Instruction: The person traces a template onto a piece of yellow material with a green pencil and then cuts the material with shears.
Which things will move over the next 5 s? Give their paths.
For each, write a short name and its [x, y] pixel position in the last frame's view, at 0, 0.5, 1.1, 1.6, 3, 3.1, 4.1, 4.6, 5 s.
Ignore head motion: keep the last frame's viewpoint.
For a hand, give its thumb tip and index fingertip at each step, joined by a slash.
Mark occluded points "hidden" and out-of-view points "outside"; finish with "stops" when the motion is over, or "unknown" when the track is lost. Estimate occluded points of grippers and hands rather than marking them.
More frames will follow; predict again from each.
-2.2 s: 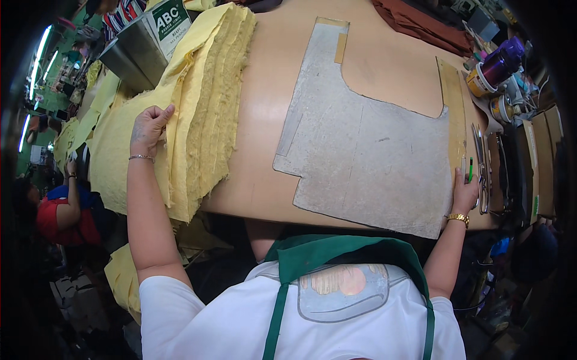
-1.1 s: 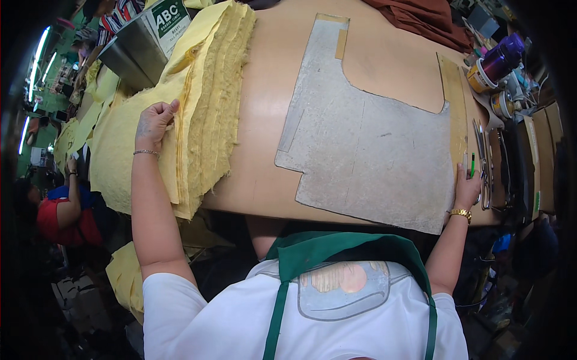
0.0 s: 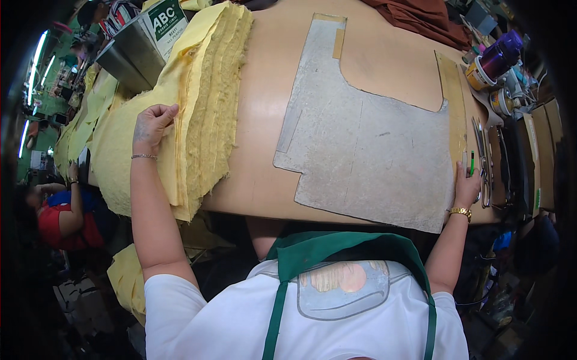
yellow U-shaped fabric piece: [130, 126] [131, 127] [133, 125] [110, 137] [362, 149] [358, 147] outside [368, 84] [360, 129]
green pencil: [472, 164] [472, 164] [472, 164] [472, 163] [458, 140] [453, 139] hidden [475, 135] [451, 159]
left hand: [177, 105]/[174, 111] [179, 108]/[178, 109] [181, 112]/[180, 111] [87, 162]/[92, 159] [261, 137]/[238, 121] [276, 145]/[251, 133] unknown
right hand: [460, 162]/[468, 173] [460, 162]/[468, 172] [459, 162]/[468, 172] [459, 162]/[468, 171] [447, 144]/[458, 147] [444, 146]/[453, 147] unknown

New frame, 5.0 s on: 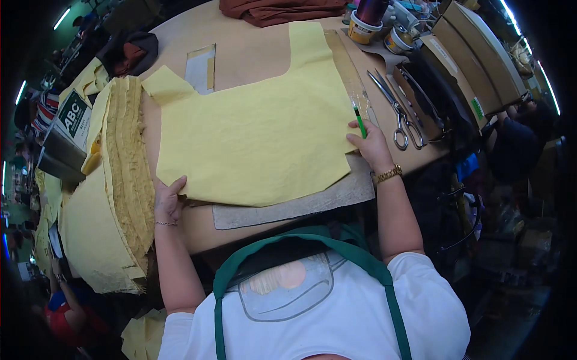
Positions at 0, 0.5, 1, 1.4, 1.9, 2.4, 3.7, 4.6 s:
yellow U-shaped fabric piece: [260, 139] [263, 162] [276, 162] [276, 162] [276, 162] [276, 162] [276, 157] [274, 157]
green pencil: [361, 123] [369, 151] [327, 138] [284, 157] stops
large metal shears: [398, 109] [398, 109] [398, 109] [398, 109] [401, 112] [409, 119] [311, 92] [304, 95]
left hand: [179, 174]/[176, 165] [210, 201]/[207, 196] [212, 143]/[202, 133] [242, 123]/[229, 107] [247, 134]/[244, 121] [240, 117]/[229, 107] [235, 113]/[228, 100] [227, 115]/[220, 93]
right hand: [349, 139]/[352, 130] [359, 159]/[363, 150] [333, 144]/[333, 138] [382, 135]/[389, 128] [408, 139]/[414, 136] [404, 143]/[414, 146] [337, 113]/[343, 92] [329, 113]/[338, 94]

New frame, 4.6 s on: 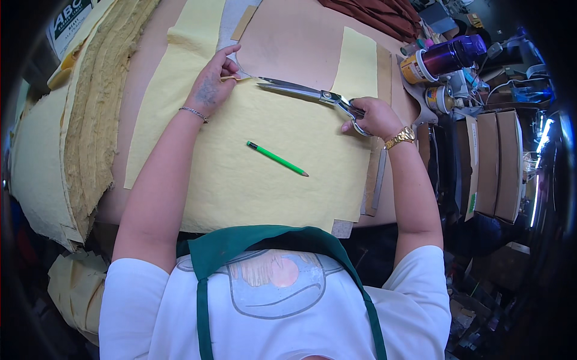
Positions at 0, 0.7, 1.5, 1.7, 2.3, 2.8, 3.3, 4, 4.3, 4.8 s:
large metal shears: [326, 97] [324, 95] [328, 98] [322, 95] [326, 96] [314, 92] [310, 91] [310, 95] stops
left hand: [234, 79]/[239, 49] [236, 77]/[238, 48] [232, 77]/[237, 48] [230, 78]/[237, 47] [229, 80]/[234, 45] [227, 80]/[231, 44] [230, 79]/[229, 44] [229, 81]/[227, 50] [224, 92]/[212, 70] [226, 89]/[206, 67]
right hand: [343, 130]/[360, 115] [339, 127]/[356, 115] [343, 133]/[362, 119] [337, 131]/[356, 115] [341, 130]/[361, 118] [330, 128]/[350, 113] [326, 126]/[344, 113] [324, 130]/[344, 115] [320, 134]/[344, 119] [320, 134]/[344, 125]

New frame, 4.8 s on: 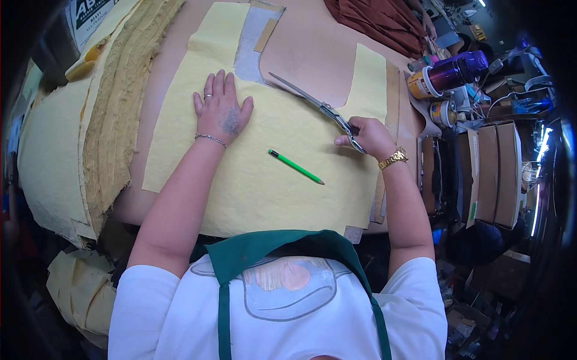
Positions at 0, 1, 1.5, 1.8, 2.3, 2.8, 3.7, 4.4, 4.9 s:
yellow U-shaped fabric piece: [280, 159] [280, 159] [280, 159] [280, 159] [263, 166] stops
large metal shears: [326, 109] [321, 104] [407, 185] [386, 196] [262, 135] [267, 139] [262, 144] [264, 139] [258, 133]
left hand: [247, 99]/[228, 75] [248, 98]/[224, 73] [244, 94]/[219, 70] [212, 98]/[193, 76] [218, 100]/[210, 80] [236, 107]/[227, 108] [245, 120]/[241, 113] [249, 121]/[248, 102] [253, 122]/[251, 104]
right hand: [334, 145]/[356, 138] [327, 135]/[348, 131] [392, 198]/[400, 209] [389, 205]/[374, 210] [266, 149]/[260, 182] [267, 155]/[268, 185] [258, 162]/[266, 191] [261, 155]/[270, 187] [252, 147]/[263, 177]

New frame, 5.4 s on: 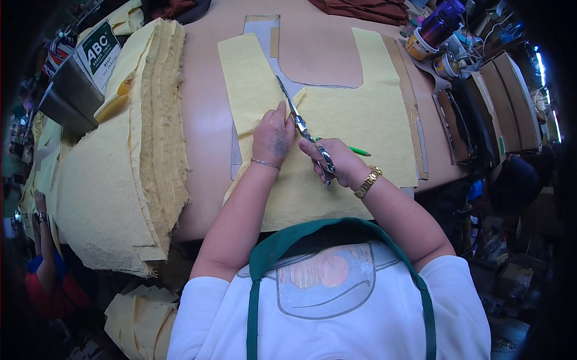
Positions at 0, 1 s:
right hand: [300, 138]/[316, 162] [296, 127]/[311, 152]

